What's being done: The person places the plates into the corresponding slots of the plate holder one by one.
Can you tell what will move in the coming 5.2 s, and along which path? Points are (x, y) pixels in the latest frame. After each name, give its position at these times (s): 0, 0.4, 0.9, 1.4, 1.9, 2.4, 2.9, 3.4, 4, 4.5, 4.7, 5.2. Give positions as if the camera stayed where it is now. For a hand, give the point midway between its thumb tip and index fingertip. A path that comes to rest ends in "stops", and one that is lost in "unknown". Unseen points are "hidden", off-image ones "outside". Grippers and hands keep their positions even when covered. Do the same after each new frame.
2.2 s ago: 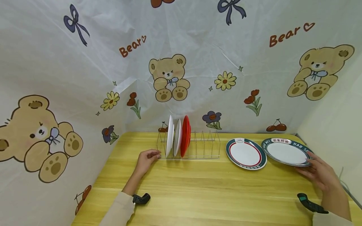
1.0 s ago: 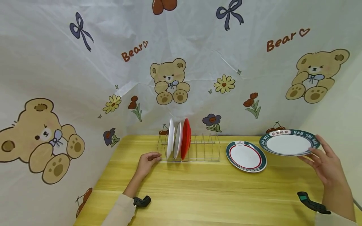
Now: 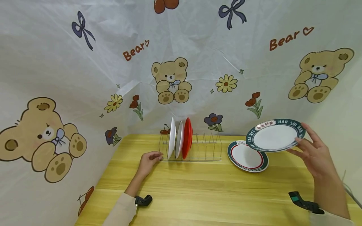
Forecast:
white plate with green lettered rim: (275, 136) (262, 134) (247, 135) (230, 134) (216, 133) (204, 133) (199, 132) (196, 138) stops
right hand: (303, 131) (289, 129) (271, 129) (251, 125) (231, 123) (214, 122) (203, 121) (198, 126) (203, 128) (229, 134) (240, 136) (256, 139)

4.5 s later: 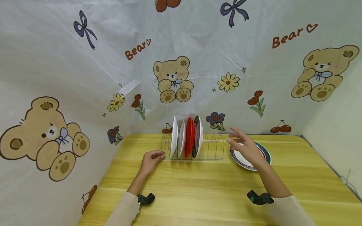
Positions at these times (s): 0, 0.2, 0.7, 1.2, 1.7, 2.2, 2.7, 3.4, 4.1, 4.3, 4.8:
white plate with red ring and green rim: (250, 155) (250, 155) (250, 155) (250, 155) (250, 155) (250, 154) (248, 152) (252, 144) (246, 136) (242, 135) (228, 132)
right hand: (231, 133) (242, 135) (259, 138) (266, 143) (268, 151) (270, 151) (268, 147) (271, 137) (266, 131) (263, 130) (244, 126)

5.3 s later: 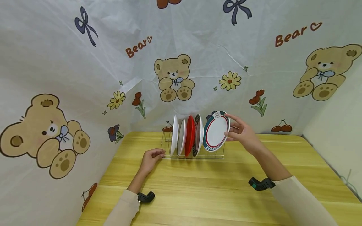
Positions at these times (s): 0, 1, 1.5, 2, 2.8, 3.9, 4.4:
white plate with green lettered rim: (199, 135) (199, 135) (199, 135) (199, 135) (206, 136) (209, 136) (211, 135)
white plate with red ring and green rim: (216, 131) (206, 137) (206, 137) (206, 137) (215, 134) (217, 133) (218, 132)
wire plate rack: (193, 147) (193, 147) (193, 147) (193, 147) (196, 153) (196, 157) (198, 158)
red plate: (190, 136) (190, 136) (190, 136) (190, 136) (198, 137) (202, 138) (204, 138)
small white plate: (182, 137) (182, 137) (182, 137) (182, 137) (190, 142) (194, 144) (197, 144)
white plate with green lettered rim: (175, 135) (175, 135) (175, 135) (175, 135) (180, 144) (183, 147) (186, 149)
left hand: (166, 154) (166, 154) (166, 154) (166, 151) (176, 166) (161, 145) (165, 151)
right hand: (228, 124) (210, 132) (218, 131) (225, 138) (230, 134) (225, 137) (225, 135)

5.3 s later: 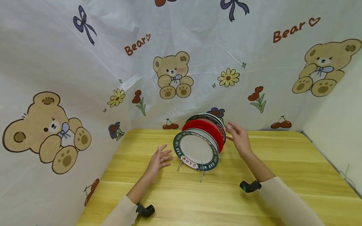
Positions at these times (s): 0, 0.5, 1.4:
white plate with green lettered rim: (196, 151) (196, 151) (203, 154)
left hand: (165, 146) (170, 130) (181, 139)
right hand: (231, 124) (229, 139) (231, 136)

